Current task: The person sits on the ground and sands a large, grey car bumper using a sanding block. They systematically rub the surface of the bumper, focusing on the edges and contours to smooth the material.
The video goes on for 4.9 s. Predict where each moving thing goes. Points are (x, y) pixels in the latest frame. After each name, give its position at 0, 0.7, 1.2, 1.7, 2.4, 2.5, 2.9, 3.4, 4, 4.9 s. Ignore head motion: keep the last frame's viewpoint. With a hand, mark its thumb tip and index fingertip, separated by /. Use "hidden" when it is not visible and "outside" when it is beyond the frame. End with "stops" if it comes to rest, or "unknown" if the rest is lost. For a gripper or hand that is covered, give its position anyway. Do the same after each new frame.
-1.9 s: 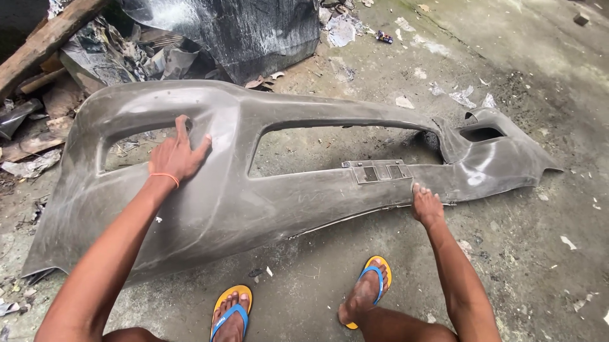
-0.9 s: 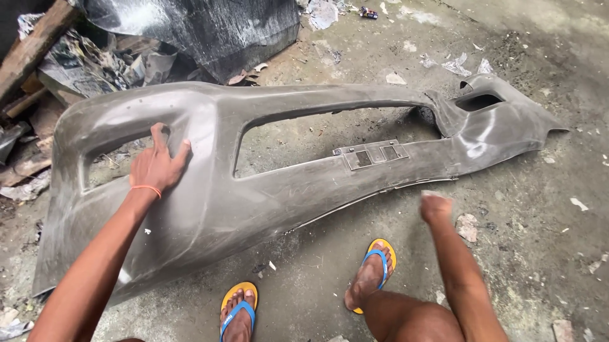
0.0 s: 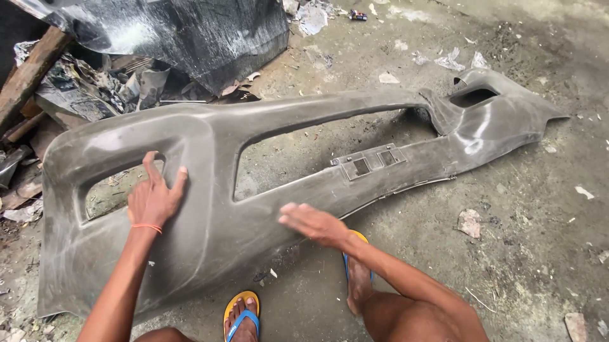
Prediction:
grey car bumper: (281, 199) (281, 217) (285, 219) (283, 219) (287, 218) (287, 219) (288, 220) (286, 218) (285, 219) (276, 209)
small sanding block: (286, 213) (312, 193) (342, 164) (338, 165) (330, 193) (354, 181) (364, 177) (372, 194) (369, 199) (287, 185)
left hand: (183, 170)/(159, 157) (187, 188)/(159, 170) (189, 193)/(161, 175) (190, 194)/(162, 175) (189, 188)/(162, 172) (188, 189)/(162, 172) (187, 188)/(161, 172) (187, 188)/(162, 173) (186, 187)/(161, 173) (182, 169)/(159, 158)
right hand: (308, 223)/(284, 217) (335, 207)/(309, 197) (357, 183)/(339, 170) (349, 175)/(337, 172) (345, 210)/(325, 197) (363, 200)/(347, 185) (362, 200)/(359, 180) (370, 216)/(368, 197) (366, 220)/(363, 199) (310, 204)/(287, 191)

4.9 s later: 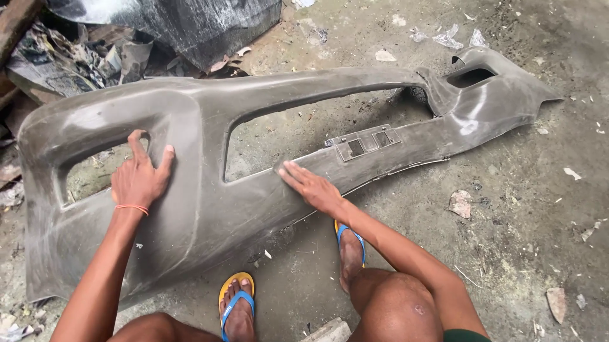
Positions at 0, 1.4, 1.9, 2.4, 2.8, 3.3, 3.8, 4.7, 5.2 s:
grey car bumper: (271, 192) (274, 149) (257, 169) (245, 178) (247, 176) (255, 177) (265, 185) (262, 176) (257, 169)
small sanding block: (283, 167) (300, 152) (329, 154) (311, 156) (294, 163) (325, 165) (316, 188) (307, 179) (301, 181)
left hand: (172, 150)/(147, 138) (252, 138)/(222, 135) (218, 163)/(195, 159) (206, 172)/(189, 167) (209, 173)/(189, 170) (216, 177)/(192, 179) (229, 192)/(207, 186) (226, 174)/(206, 169) (218, 164)/(199, 159)
right hand: (306, 187)/(282, 173) (321, 179)/(297, 161) (349, 175)/(326, 161) (313, 170)/(313, 168) (292, 188)/(284, 167) (328, 187)/(318, 165) (319, 207)/(310, 186) (315, 202)/(302, 184) (296, 204)/(297, 181)

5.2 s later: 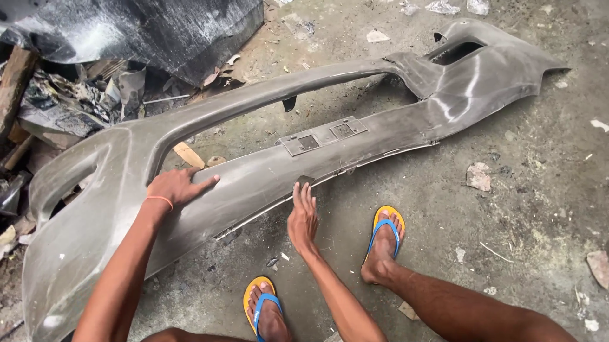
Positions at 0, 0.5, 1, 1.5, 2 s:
grey car bumper: (257, 179) (257, 174) (266, 188) (276, 223) (280, 227)
small sanding block: (304, 182) (264, 196) (365, 149) (333, 173) (313, 167)
left hand: (217, 180)/(200, 177) (217, 179)/(201, 179) (232, 202)/(206, 200) (258, 235)/(226, 234) (262, 242)/(226, 233)
right hand: (302, 206)/(299, 183) (279, 214)/(263, 202) (362, 170)/(357, 150) (361, 193)/(330, 177) (340, 180)/(313, 174)

